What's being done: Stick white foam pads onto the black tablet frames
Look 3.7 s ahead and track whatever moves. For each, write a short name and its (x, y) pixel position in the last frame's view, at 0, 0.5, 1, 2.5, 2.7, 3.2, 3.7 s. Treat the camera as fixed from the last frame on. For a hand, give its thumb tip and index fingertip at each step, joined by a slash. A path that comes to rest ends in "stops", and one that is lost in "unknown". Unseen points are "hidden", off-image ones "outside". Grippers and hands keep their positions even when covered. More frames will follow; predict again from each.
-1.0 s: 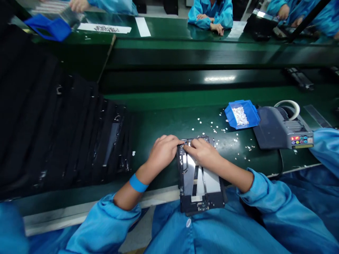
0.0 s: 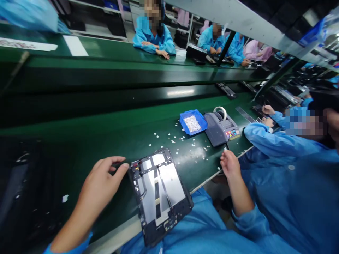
black tablet frame: (160, 194) (162, 193) (164, 195) (164, 191) (164, 190) stops
left hand: (129, 163)/(127, 161) (129, 172)/(132, 175) (135, 177)/(139, 176) (137, 163)/(139, 168) stops
right hand: (222, 147)/(224, 151) (158, 170)/(153, 172) (150, 163)/(142, 163) stops

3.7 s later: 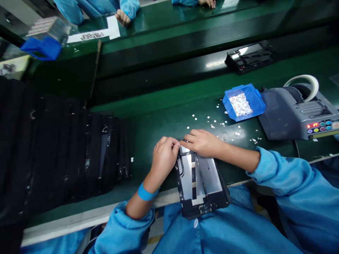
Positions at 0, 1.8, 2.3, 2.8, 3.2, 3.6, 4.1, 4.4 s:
black tablet frame: (202, 180) (233, 55) stops
black tablet frame: hidden (165, 204) (179, 248) (192, 190) (199, 176) stops
right hand: (187, 145)/(182, 144) (177, 171)/(167, 130) unknown

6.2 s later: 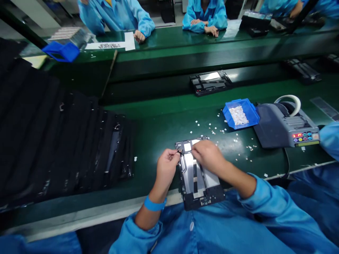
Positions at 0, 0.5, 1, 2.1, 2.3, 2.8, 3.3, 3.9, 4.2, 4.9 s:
left hand: (180, 154)/(178, 155) (181, 156)/(181, 157) (178, 154)/(178, 152) (174, 155)/(178, 150) (174, 155)/(178, 149) (175, 153)/(179, 146) (176, 152)/(182, 150) (177, 143)/(179, 143) (179, 144)/(178, 145) (183, 141)/(176, 141)
right hand: (197, 147)/(196, 149) (188, 150)/(186, 154) (213, 136)/(209, 136) (182, 143)/(184, 146) (182, 144)/(185, 147) (182, 143)/(186, 146) (190, 152)/(182, 149) (191, 151)/(181, 148) (191, 151)/(182, 149) (288, 157)/(287, 155)

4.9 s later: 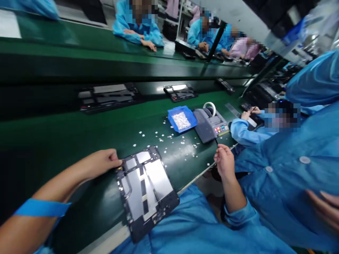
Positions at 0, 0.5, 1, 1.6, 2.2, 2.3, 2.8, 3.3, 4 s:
left hand: (123, 162)/(114, 164) (119, 162)/(117, 166) (121, 169)/(122, 169) (119, 175)/(122, 180) (122, 164)/(122, 170) (122, 164)/(122, 170) (122, 164)/(122, 170) (121, 167)/(116, 164) (128, 212)/(123, 194)
right hand: (217, 148)/(217, 147) (219, 141)/(222, 146) (124, 168)/(123, 173) (136, 164)/(127, 164) (137, 162)/(129, 163) (137, 162)/(129, 163) (137, 162)/(129, 163) (137, 162)/(127, 163) (166, 175)/(162, 166)

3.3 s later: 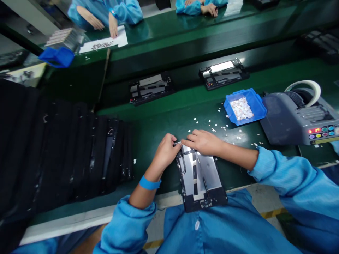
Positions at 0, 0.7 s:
left hand: (178, 144)/(175, 141) (182, 182)/(179, 167)
right hand: (190, 144)/(183, 142) (215, 165)/(212, 154)

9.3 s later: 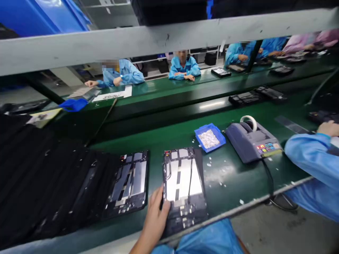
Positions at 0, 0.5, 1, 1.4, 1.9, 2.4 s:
black tablet frame: (183, 189) (183, 187) (184, 186) (184, 188) (185, 201) (181, 193)
left hand: (164, 199)/(162, 185) (166, 214)/(159, 194) (169, 203)/(165, 188) (172, 209)/(167, 198) (173, 220)/(164, 197) (162, 167)/(170, 163)

